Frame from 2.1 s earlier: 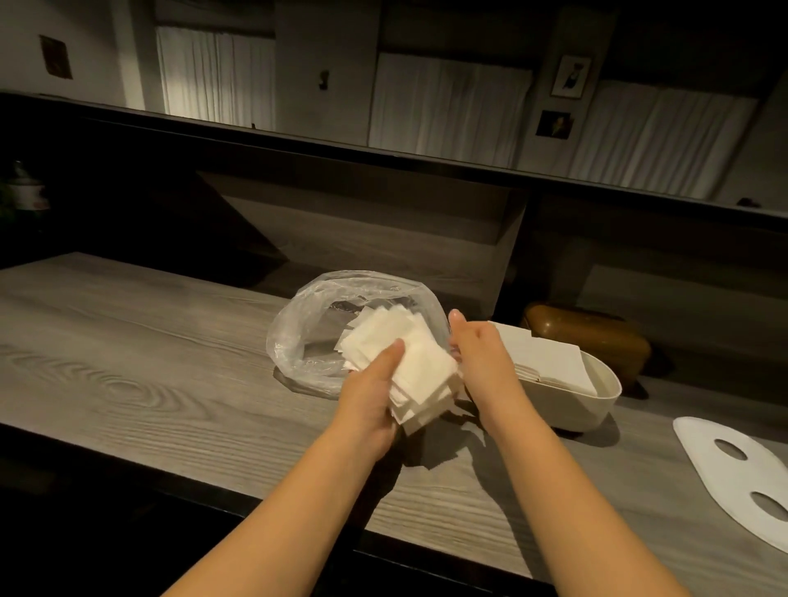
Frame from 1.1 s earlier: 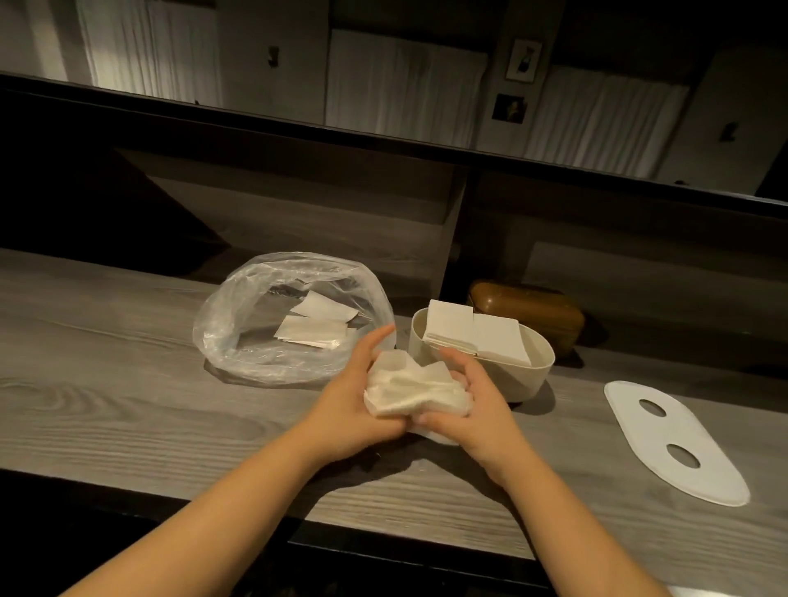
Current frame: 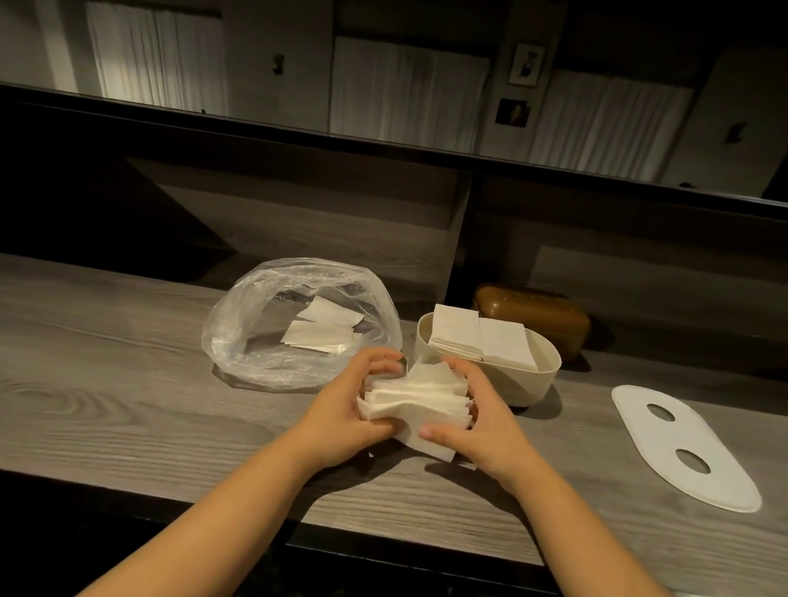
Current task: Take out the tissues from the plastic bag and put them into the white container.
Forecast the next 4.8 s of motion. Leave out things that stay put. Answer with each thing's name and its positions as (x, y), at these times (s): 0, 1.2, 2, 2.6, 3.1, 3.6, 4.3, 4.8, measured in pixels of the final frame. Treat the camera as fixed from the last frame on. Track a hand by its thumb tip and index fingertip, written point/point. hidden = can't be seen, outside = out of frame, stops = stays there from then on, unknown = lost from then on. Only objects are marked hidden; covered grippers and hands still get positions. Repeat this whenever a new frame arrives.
thick stack of white tissues: (419, 405) (408, 392) (403, 395) (407, 403) (402, 403) (405, 403) (413, 401) (416, 400)
left hand: (400, 425)/(403, 357) (404, 390)/(389, 359) (376, 354)/(394, 366) (376, 374)/(392, 379) (377, 351)/(395, 361) (388, 361)/(397, 362) (382, 389)/(384, 390) (387, 386)/(385, 389)
right hand: (415, 425)/(437, 358) (435, 381)/(429, 367) (411, 357)/(414, 341) (445, 336)/(459, 325) (398, 367)/(398, 365) (411, 348)/(416, 352) (422, 380)/(428, 363) (486, 373)/(481, 364)

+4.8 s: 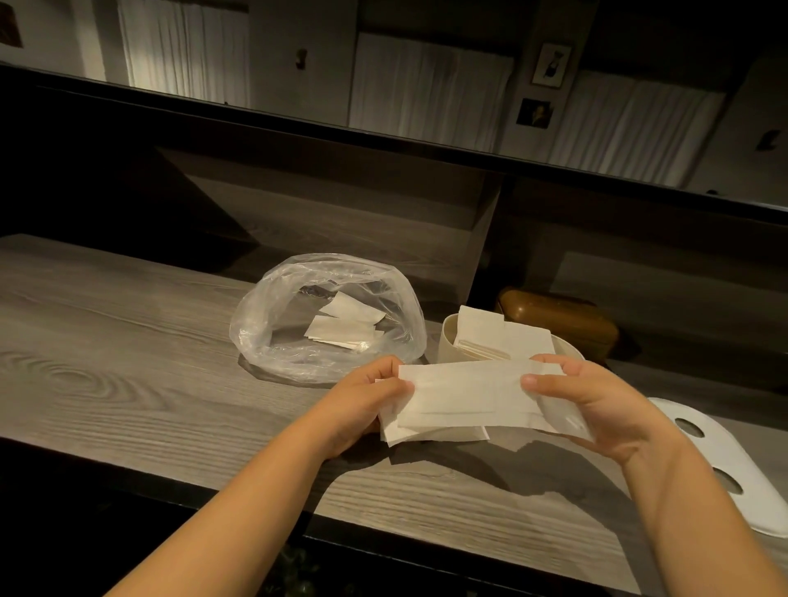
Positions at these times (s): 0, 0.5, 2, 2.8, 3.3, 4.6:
thick stack of white tissues: (443, 402) (437, 407) (442, 424) (439, 404) (442, 417) (440, 409)
left hand: (413, 387)/(412, 390) (412, 384)/(415, 393) (408, 427)/(424, 357) (426, 433)/(409, 322) (414, 438)/(437, 345) (431, 423)/(409, 337)
right hand: (519, 380)/(510, 370) (441, 371)/(442, 366) (450, 451)/(460, 379) (444, 455)/(479, 357) (444, 469)/(469, 356) (442, 435)/(461, 386)

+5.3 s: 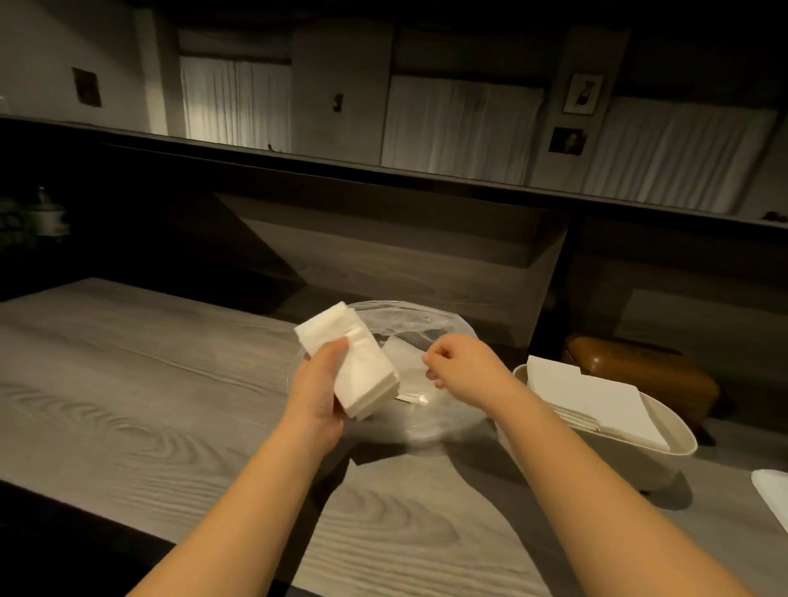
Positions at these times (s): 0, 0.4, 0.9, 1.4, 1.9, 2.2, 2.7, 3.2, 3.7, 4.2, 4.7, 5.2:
thick stack of white tissues: (350, 359) (326, 361) (331, 366) (337, 371) (327, 368) (326, 367) (343, 361) (439, 415) (493, 434) (526, 441) (559, 502) (556, 507)
small bunch of white tissues: (409, 372) (391, 360) (408, 352) (407, 368) (399, 368) (397, 388) (414, 340) (457, 376) hidden hidden hidden hidden
left hand: (349, 340)/(338, 336) (322, 343)/(309, 337) (325, 347)/(315, 341) (333, 350)/(324, 345) (322, 350)/(314, 347) (323, 349)/(313, 345) (346, 347)/(329, 330) (410, 356)/(447, 372) (458, 367)/(507, 388) (513, 432)/(492, 401) (553, 578)/(535, 408) (530, 547)/(537, 413)
right hand: (425, 354)/(423, 368) (381, 402)/(383, 380) (406, 334)/(409, 334) (407, 365)/(404, 359) (402, 362)/(393, 344) (412, 379)/(396, 386) (415, 324)/(405, 313) (470, 358)/(467, 343) (498, 368)/(495, 358) (546, 466)/(555, 429) (559, 560)/(576, 436) (557, 551)/(566, 439)

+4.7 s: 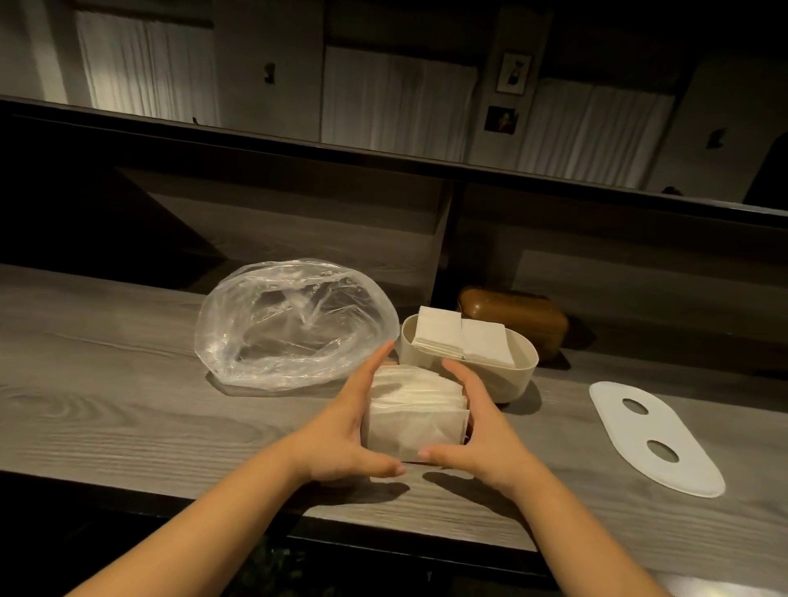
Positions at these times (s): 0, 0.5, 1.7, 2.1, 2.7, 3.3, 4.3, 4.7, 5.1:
thick stack of white tissues: (416, 411) (416, 416) (396, 375) (389, 371) (383, 360) (379, 364) (379, 363) (373, 362) (336, 337)
left hand: (405, 466)/(395, 338) (395, 449)/(400, 343) (401, 353)/(401, 333) (386, 346)/(403, 352) (383, 342)/(393, 343) (365, 341)/(381, 344) (369, 338)/(386, 343) (333, 320)/(382, 332) (319, 316)/(344, 319)
right hand: (416, 455)/(439, 362) (416, 449)/(430, 365) (394, 314)/(393, 321) (379, 307)/(383, 314) (378, 295)/(399, 317) (438, 208)/(431, 218) (414, 235)/(411, 254) (365, 295)/(366, 311) (371, 328)/(387, 355)

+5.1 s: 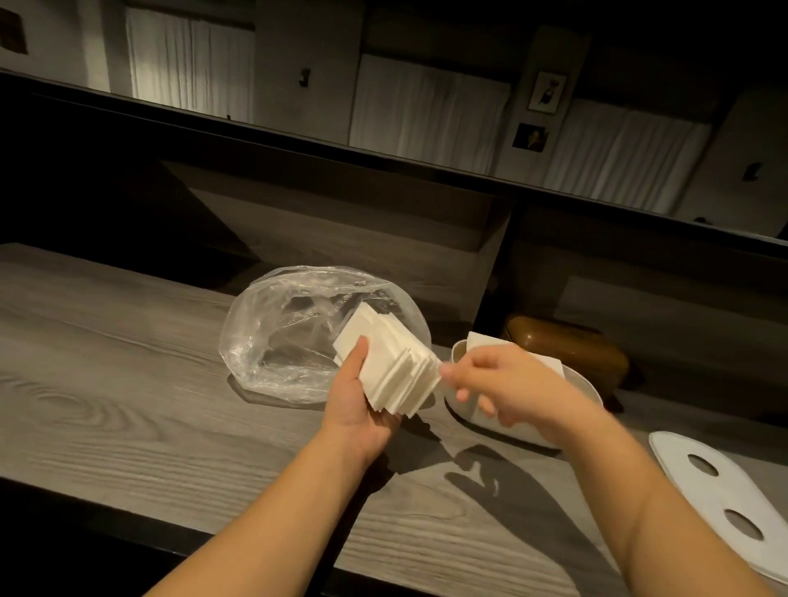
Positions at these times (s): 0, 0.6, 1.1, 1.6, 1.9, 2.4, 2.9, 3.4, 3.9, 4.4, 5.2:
thick stack of white tissues: (388, 361) (390, 361) (385, 358) (391, 360) (437, 382) (505, 444) (503, 449) (505, 453) (505, 449) (503, 452) (500, 457)
left hand: (373, 338)/(395, 341) (365, 337)/(387, 339) (385, 349)/(392, 348) (392, 349)/(391, 349) (442, 375)/(417, 345) (496, 502)/(496, 376) (498, 477)/(492, 373) (497, 496)/(488, 367) (500, 489)/(487, 366) (493, 488)/(490, 376) (488, 480)/(481, 400)
right hand: (436, 359)/(450, 389) (461, 358)/(461, 378) (417, 332)/(418, 352) (407, 363)/(438, 355) (452, 388)/(461, 365) (494, 484)/(517, 402) (490, 467)/(513, 405) (501, 486)/(531, 406) (495, 489)/(521, 405) (493, 489)/(516, 408) (501, 478)/(515, 432)

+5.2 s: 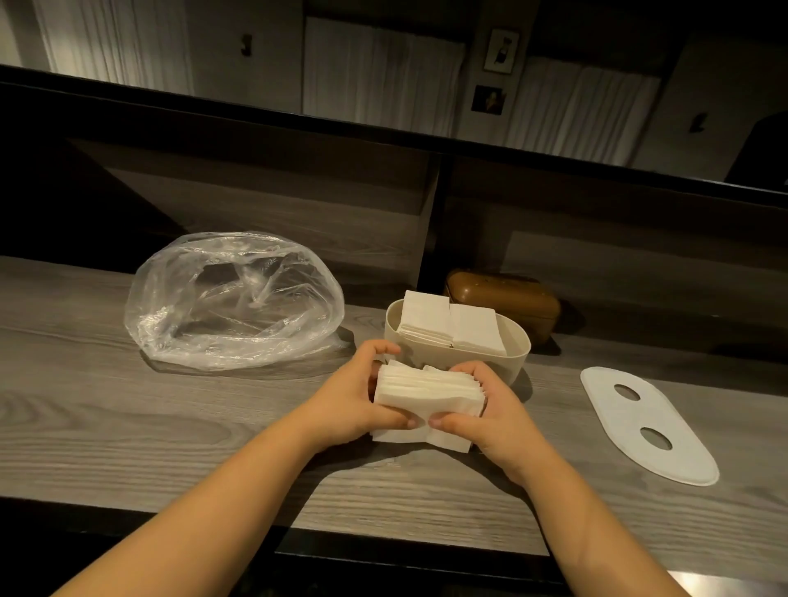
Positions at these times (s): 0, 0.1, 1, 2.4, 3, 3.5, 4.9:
thick stack of white tissues: (427, 404) (427, 410) (481, 289) (491, 303) (434, 307) (476, 292) (470, 313)
left hand: (415, 426)/(408, 353) (412, 429)/(416, 382) (486, 260)/(484, 240) (417, 297)/(401, 277) (381, 266)/(373, 262) (413, 288)/(402, 279) (422, 293)/(405, 272)
right hand: (428, 422)/(442, 378) (428, 427)/(443, 388) (478, 292)/(484, 302) (467, 287)/(477, 273) (409, 303)/(418, 289) (455, 269)/(464, 259) (476, 285)/(484, 290)

